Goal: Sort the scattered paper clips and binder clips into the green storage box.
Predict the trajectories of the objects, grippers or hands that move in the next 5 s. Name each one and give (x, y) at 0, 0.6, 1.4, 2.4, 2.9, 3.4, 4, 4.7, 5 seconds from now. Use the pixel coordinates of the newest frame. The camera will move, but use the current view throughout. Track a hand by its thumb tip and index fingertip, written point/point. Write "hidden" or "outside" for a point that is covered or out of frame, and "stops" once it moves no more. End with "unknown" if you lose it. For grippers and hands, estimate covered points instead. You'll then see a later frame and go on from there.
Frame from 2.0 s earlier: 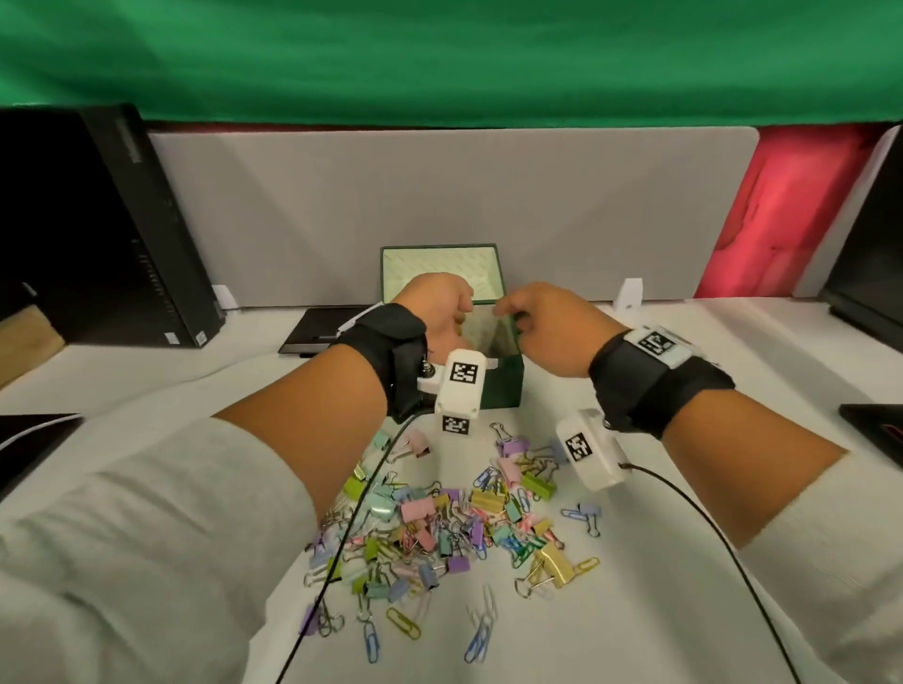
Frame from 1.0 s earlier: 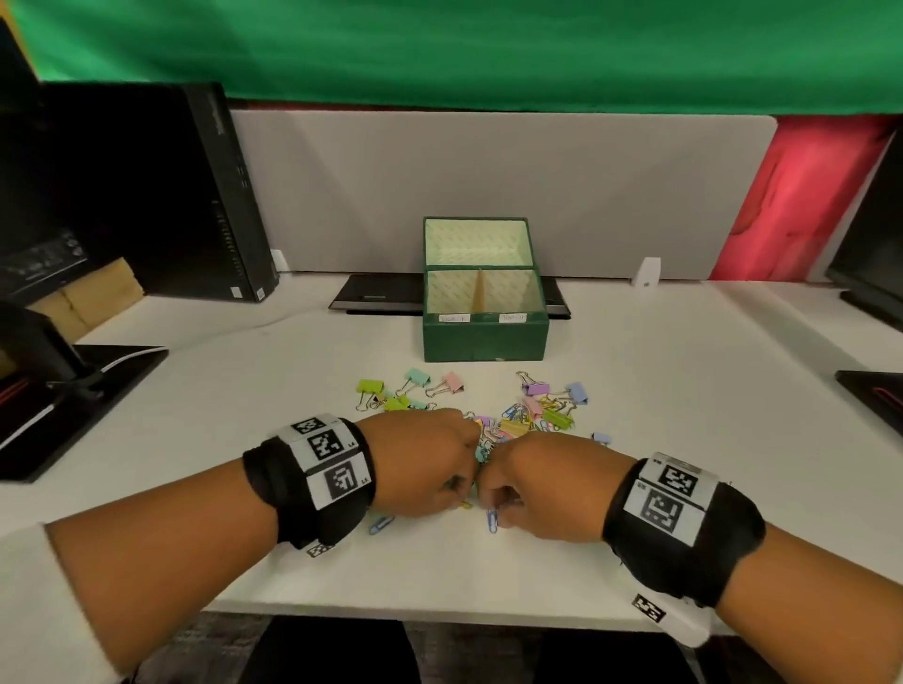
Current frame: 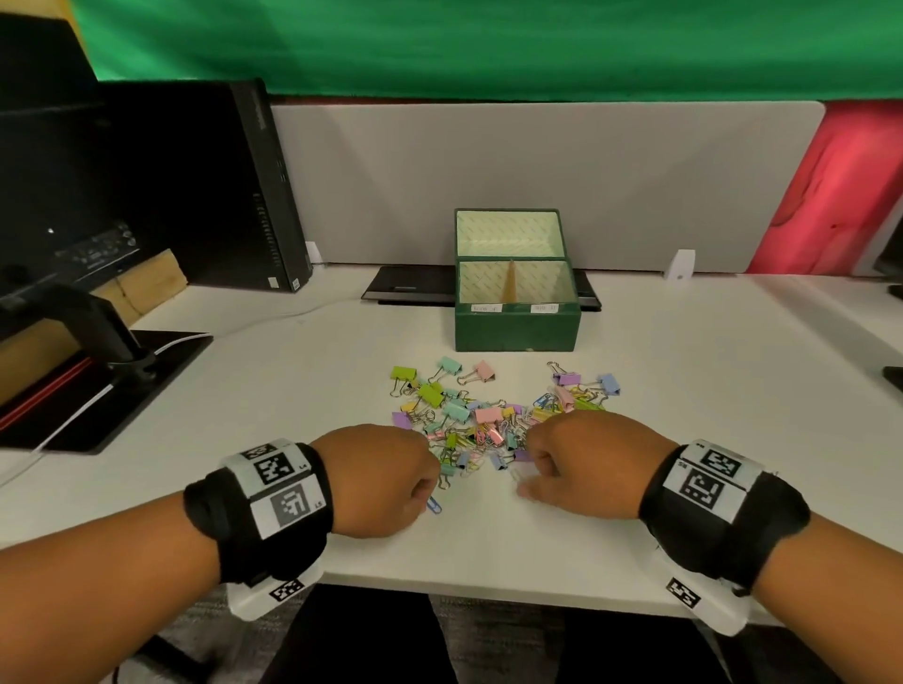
lime green binder clip: (404, 374) (404, 374) (404, 374) hidden hidden (408, 375) (419, 388) hidden hidden
left hand: (420, 492)/(409, 501) (420, 423)/(405, 441) (405, 452)/(406, 442) (514, 270)/(511, 284) (512, 271)/(534, 257) (421, 381)/(434, 367) (417, 394)/(440, 381) (435, 421)/(444, 409) (436, 403)/(442, 402)
right hand: (519, 480)/(556, 480) (531, 452)/(541, 455) (519, 490)/(524, 479) (541, 467)/(558, 469) (558, 507)/(552, 494) (559, 495)/(553, 485) (537, 367)/(543, 369) (473, 436)/(463, 407) (497, 404)/(491, 395)

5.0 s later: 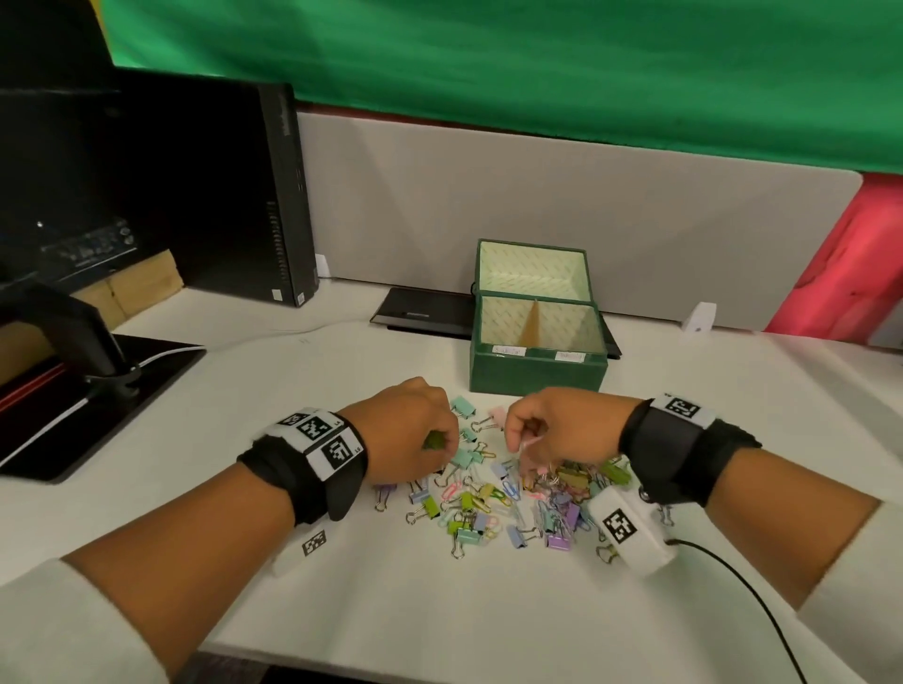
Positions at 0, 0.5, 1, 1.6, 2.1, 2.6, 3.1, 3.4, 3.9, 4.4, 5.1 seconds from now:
light blue binder clip: (635, 446) (635, 446) (635, 446) (635, 446) (635, 446) (635, 446) (650, 436) hidden hidden hidden (652, 403)
left hand: (453, 455)/(458, 454) (459, 470)/(473, 461) (466, 473)/(468, 468) (443, 451)/(450, 455) (452, 471)/(454, 477) (455, 466)/(451, 468) (514, 352)/(511, 364) (566, 320)/(562, 323) (587, 456)/(588, 444) (574, 452)/(580, 440) (557, 447)/(560, 441)
right hand: (520, 464)/(513, 453) (521, 479)/(494, 479) (513, 460)/(518, 461) (506, 503)/(512, 492) (520, 457)/(530, 457) (589, 323)/(562, 310) (636, 440)/(616, 435) (599, 461)/(605, 447) (626, 454)/(613, 437) (627, 441)/(631, 440) (631, 454)/(604, 454)

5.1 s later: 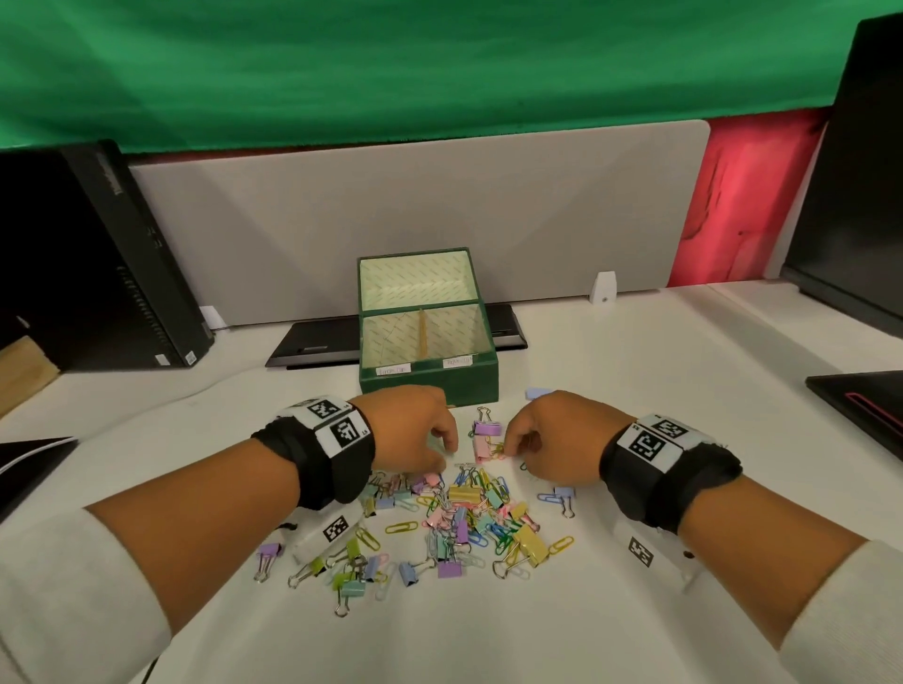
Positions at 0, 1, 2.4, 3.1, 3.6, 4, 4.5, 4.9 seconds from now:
left hand: (449, 462)/(456, 453) (454, 461)/(459, 466) (442, 468)/(441, 469) (448, 455)/(447, 459) (457, 481)/(462, 472) (437, 477)/(432, 477) (439, 333)/(432, 341) (418, 348)/(437, 322)
right hand: (526, 451)/(502, 456) (528, 439)/(528, 445) (512, 415)/(514, 422) (516, 405)/(517, 405) (515, 407)/(518, 408) (517, 409)/(517, 410) (465, 310)/(465, 319) (489, 364)/(473, 372)

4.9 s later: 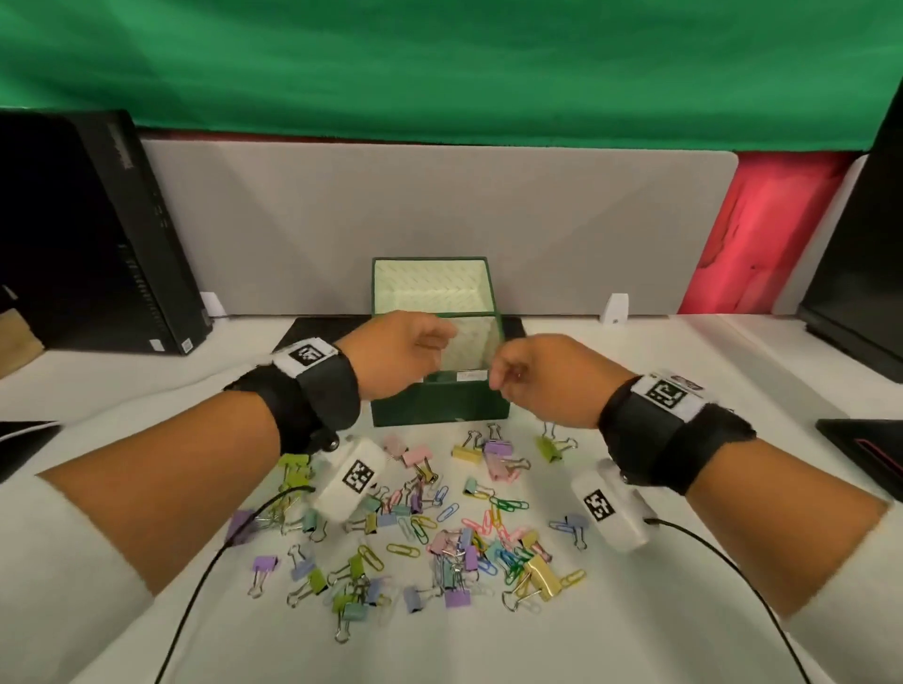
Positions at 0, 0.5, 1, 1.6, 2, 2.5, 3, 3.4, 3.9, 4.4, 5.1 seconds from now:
left hand: (436, 360)/(456, 333) (367, 544)/(380, 527) (395, 559)/(396, 565) (367, 493)/(384, 503) (360, 519)/(378, 513) (406, 548)/(405, 540) (412, 600)/(426, 559) (399, 547)/(435, 548) (385, 522)/(434, 517) (413, 462)/(436, 468) (506, 432)/(513, 424)
right hand: (509, 382)/(492, 389) (558, 511)/(540, 523) (498, 467)/(508, 484) (537, 421)/(527, 417) (489, 485)/(514, 489) (492, 479)/(502, 493) (501, 552)/(521, 535) (511, 525)/(521, 527) (482, 335)/(489, 351) (551, 461)/(534, 473) (572, 495)/(570, 502)

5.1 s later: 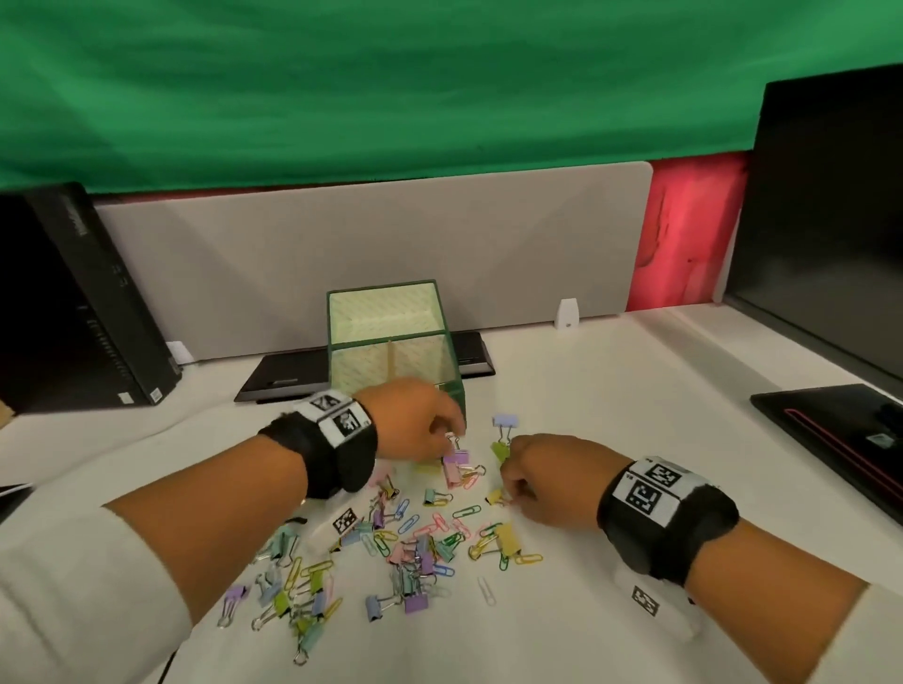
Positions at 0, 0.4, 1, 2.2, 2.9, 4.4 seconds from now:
left hand: (455, 441)/(463, 433) (443, 477)/(439, 473) (447, 469)/(448, 472) (373, 451)/(410, 449) (424, 487)/(419, 468) (421, 506)/(415, 504)
right hand: (522, 493)/(521, 499) (528, 473)/(522, 482) (481, 481)/(459, 472) (484, 460)/(486, 479) (479, 503)/(483, 508) (466, 514)/(461, 515)

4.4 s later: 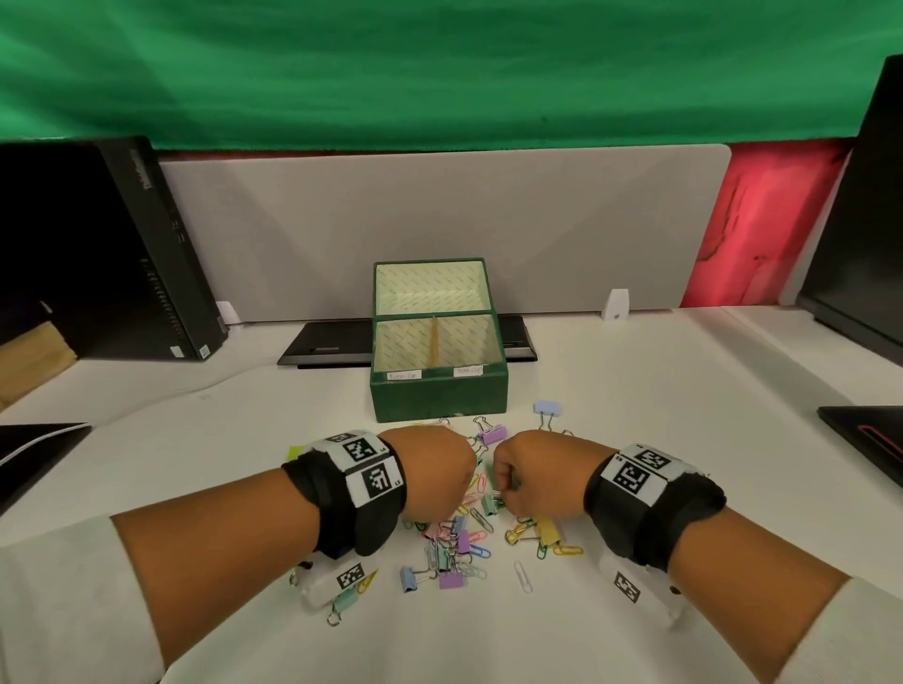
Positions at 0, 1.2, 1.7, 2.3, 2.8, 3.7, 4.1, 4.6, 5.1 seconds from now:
left hand: (459, 484)/(451, 482) (437, 431)/(450, 431) (398, 487)/(400, 485) (324, 475)/(334, 477) (336, 502)/(342, 501) (326, 496)/(329, 499) (322, 522)/(341, 521) (315, 515)/(315, 514) (337, 544)/(344, 537)
right hand: (505, 498)/(500, 498) (478, 437)/(458, 450) (475, 472)/(473, 483) (422, 440)/(427, 448) (378, 486)/(380, 498) (383, 480)/(385, 485) (384, 431)/(378, 434) (366, 547)/(339, 539) (369, 546)/(366, 518)

